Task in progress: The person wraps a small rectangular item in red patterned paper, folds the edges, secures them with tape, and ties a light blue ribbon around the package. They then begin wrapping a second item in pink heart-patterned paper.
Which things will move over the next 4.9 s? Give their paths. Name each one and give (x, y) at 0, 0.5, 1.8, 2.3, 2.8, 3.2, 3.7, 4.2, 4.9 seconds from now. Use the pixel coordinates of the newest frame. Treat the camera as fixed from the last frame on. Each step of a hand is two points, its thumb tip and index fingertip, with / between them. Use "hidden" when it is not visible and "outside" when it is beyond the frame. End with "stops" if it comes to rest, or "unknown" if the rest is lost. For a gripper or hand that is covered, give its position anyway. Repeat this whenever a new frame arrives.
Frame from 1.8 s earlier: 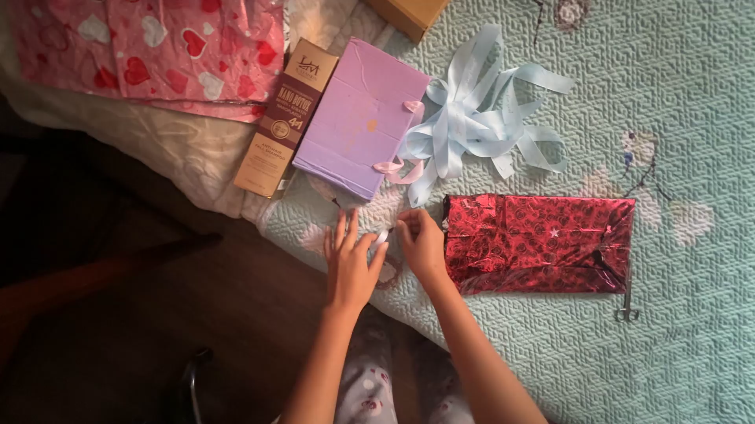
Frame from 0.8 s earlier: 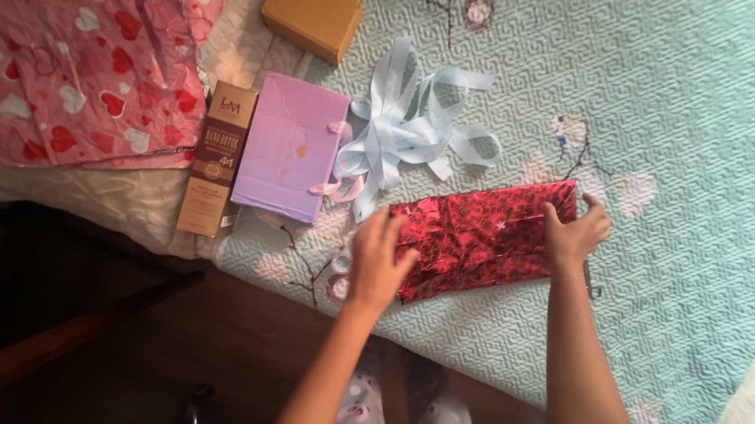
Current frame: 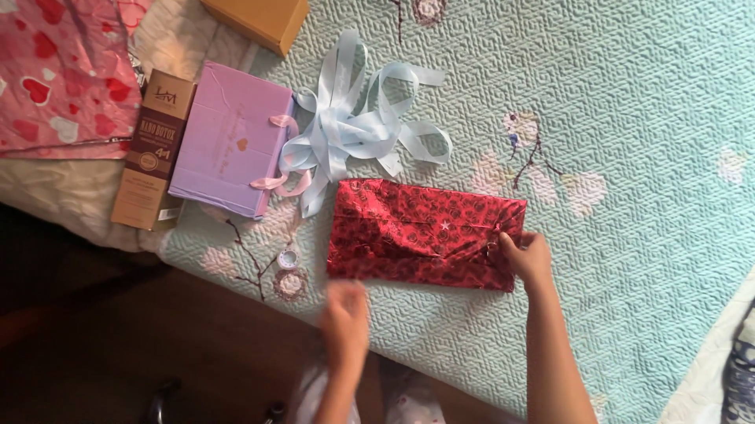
red patterned wrapped package: (426, 236) (425, 229) (455, 236) (454, 235) (452, 234) (453, 231) (454, 232) (454, 231) (452, 238)
left hand: (361, 289)/(353, 291) (382, 258)/(379, 270) (430, 184)/(396, 185) (418, 193)/(395, 192) (420, 189)/(396, 189) (423, 198)/(418, 197) (413, 193)/(421, 183) (416, 185)/(411, 180) (415, 195)/(389, 193)
right hand: (504, 237)/(519, 239) (492, 249)/(523, 188) (482, 191)/(500, 195) (478, 174)/(503, 172) (435, 196)/(435, 187) (435, 180)/(445, 167) (446, 174)/(451, 168) (433, 194)/(434, 189) (484, 192)/(501, 183)

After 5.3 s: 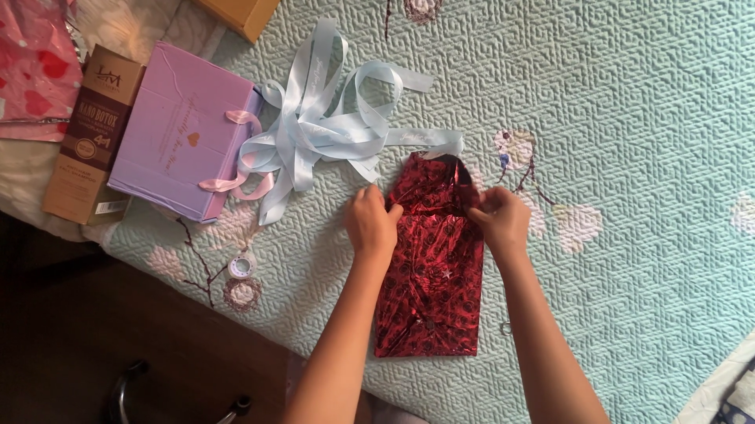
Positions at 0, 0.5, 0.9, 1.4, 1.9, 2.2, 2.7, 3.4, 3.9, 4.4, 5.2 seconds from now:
red patterned wrapped package: (432, 259) (433, 261) (433, 263) (434, 264) (432, 265) (432, 263) (430, 265) (431, 274) (429, 273) (426, 276) (430, 280)
left hand: (400, 209)/(381, 205) (403, 206)/(395, 202) (421, 204)/(409, 197) (412, 206)/(416, 195) (405, 196)/(436, 190) (416, 203)/(420, 186) (428, 204)/(429, 195) (428, 205)/(427, 185) (430, 203)/(431, 189) (410, 211)/(425, 202) (418, 215)/(428, 208)
right hand: (470, 210)/(484, 203) (469, 199)/(484, 198) (450, 193)/(471, 201) (471, 210)/(463, 192) (457, 211)/(450, 187) (452, 208)/(474, 174) (453, 212)/(464, 173) (450, 215)/(452, 203) (439, 211)/(444, 194) (435, 201)/(446, 199) (428, 255)/(433, 217)

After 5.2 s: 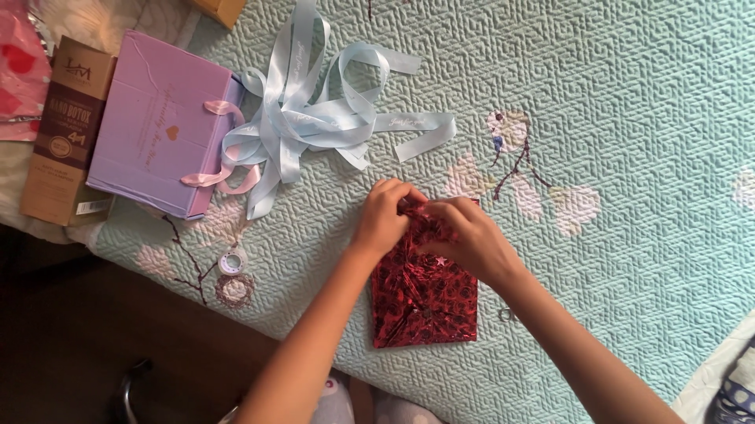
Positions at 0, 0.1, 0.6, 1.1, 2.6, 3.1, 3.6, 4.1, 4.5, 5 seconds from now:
small roll of clear tape: (231, 264) (231, 264) (231, 264) (231, 264) (231, 264) (231, 264) (224, 263) (238, 259) (237, 256) (249, 253)
left hand: (410, 209)/(420, 200) (416, 203)/(418, 197) (408, 212)/(408, 218) (409, 214)/(410, 218) (400, 280)/(413, 253) (409, 294)/(406, 252) (407, 291)/(408, 252) (404, 287)/(409, 254) stops
right hand: (421, 250)/(425, 210) (430, 236)/(425, 204) (439, 243)/(430, 232) (437, 247)/(429, 234) (426, 256)/(429, 251) (242, 270)/(204, 245) (226, 253)/(223, 244) (244, 245)/(241, 239) (250, 247)/(239, 243) (263, 254)/(257, 244)

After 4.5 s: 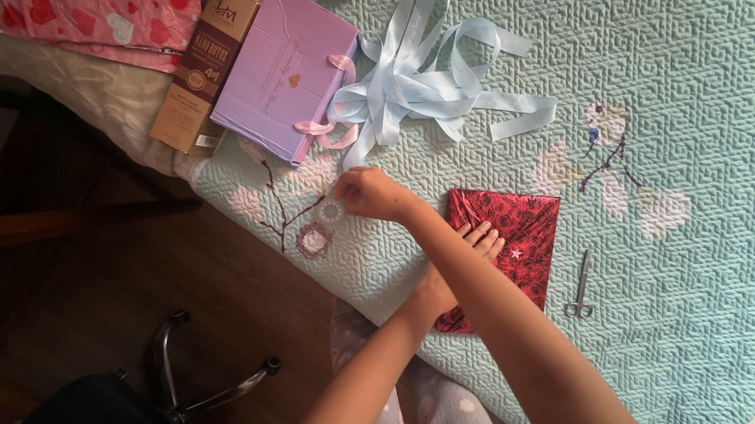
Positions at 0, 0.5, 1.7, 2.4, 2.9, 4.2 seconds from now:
small roll of clear tape: (330, 210) (344, 207) (503, 257) (507, 252) (498, 252) (492, 270)
left hand: (490, 269)/(500, 238) (491, 269)/(505, 239) (508, 282)/(504, 240) (515, 267)/(507, 243) (506, 265)/(498, 258) (487, 282)/(512, 233)
right hand: (350, 201)/(341, 195) (363, 209)/(360, 198) (507, 228)/(512, 213) (503, 240)/(515, 202) (507, 232)/(513, 195) (499, 273)/(504, 254)

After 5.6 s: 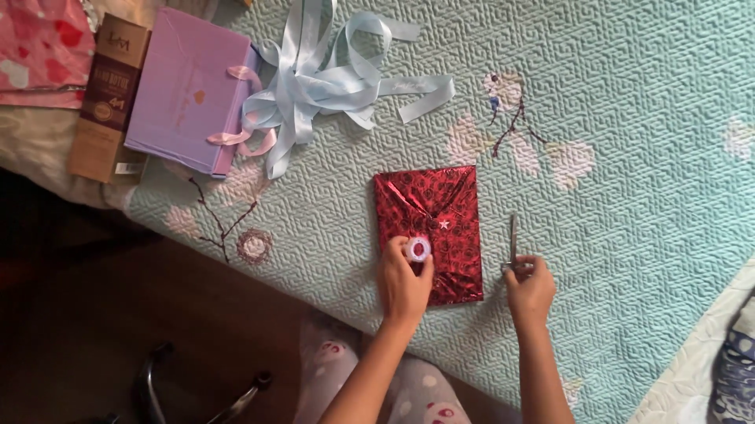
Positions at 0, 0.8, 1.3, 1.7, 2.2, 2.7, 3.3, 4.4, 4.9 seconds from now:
small roll of clear tape: (418, 249) (419, 249) (417, 250) (398, 270) (387, 267) (395, 279) (401, 291) (424, 291) (424, 290)
small metal scissors: (513, 250) (460, 242) (454, 242) (469, 222) (437, 209) (515, 238) (509, 239) stops
left hand: (433, 255)/(409, 239) (421, 257)/(414, 248) (419, 259)/(413, 249) (398, 278)/(393, 269) (386, 274)/(381, 265) (392, 285)/(390, 277) (392, 297)/(395, 288) (429, 292)/(434, 302) (430, 292)/(437, 304)
right hand: (507, 269)/(521, 263) (474, 259)/(471, 231) (474, 257)/(469, 240) (441, 245)/(475, 229) (418, 234)/(455, 211) (497, 264)/(541, 234) (420, 283)/(417, 290) (427, 267)/(427, 265) (422, 272)/(433, 253)

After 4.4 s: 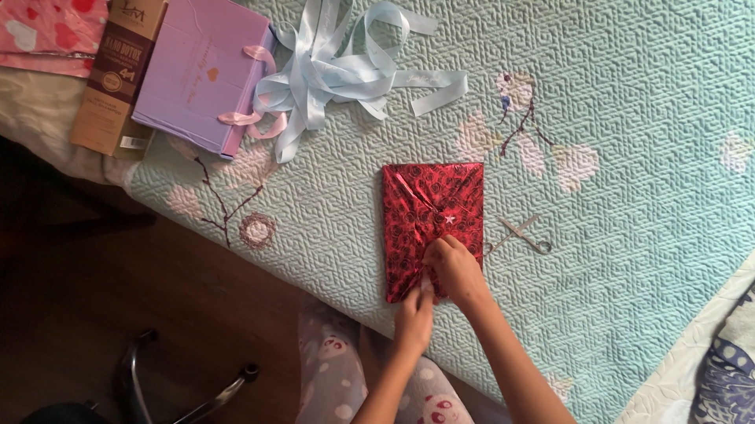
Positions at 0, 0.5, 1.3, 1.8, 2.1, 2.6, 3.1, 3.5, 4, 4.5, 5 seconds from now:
small roll of clear tape: (425, 283) (424, 281) (422, 282) (423, 284) (424, 284) (422, 286) (421, 287) (418, 287) (413, 300) (380, 318) (318, 323)
small metal scissors: (516, 233) (516, 233) (516, 233) (519, 230) (512, 245) (454, 280) (449, 274) (446, 272) (473, 236) (437, 254) (335, 176)
left hand: (429, 283)/(433, 294) (430, 284)/(435, 296) (425, 285)/(434, 297) (414, 289)/(429, 301) (417, 291)/(430, 304) (419, 297)/(432, 305) (412, 296)/(427, 307) (410, 296)/(424, 307) (403, 309)/(414, 322) (369, 330)/(383, 335) (314, 340)/(319, 325)
right hand: (429, 258)/(429, 256) (424, 263)/(435, 245) (457, 248)/(466, 245) (498, 248)/(523, 242) (519, 274)/(507, 264) (484, 282)/(472, 291) (479, 276)/(461, 280) (478, 275)/(462, 276) (457, 254)/(484, 247) (422, 272)/(443, 258) (352, 197)/(365, 158)

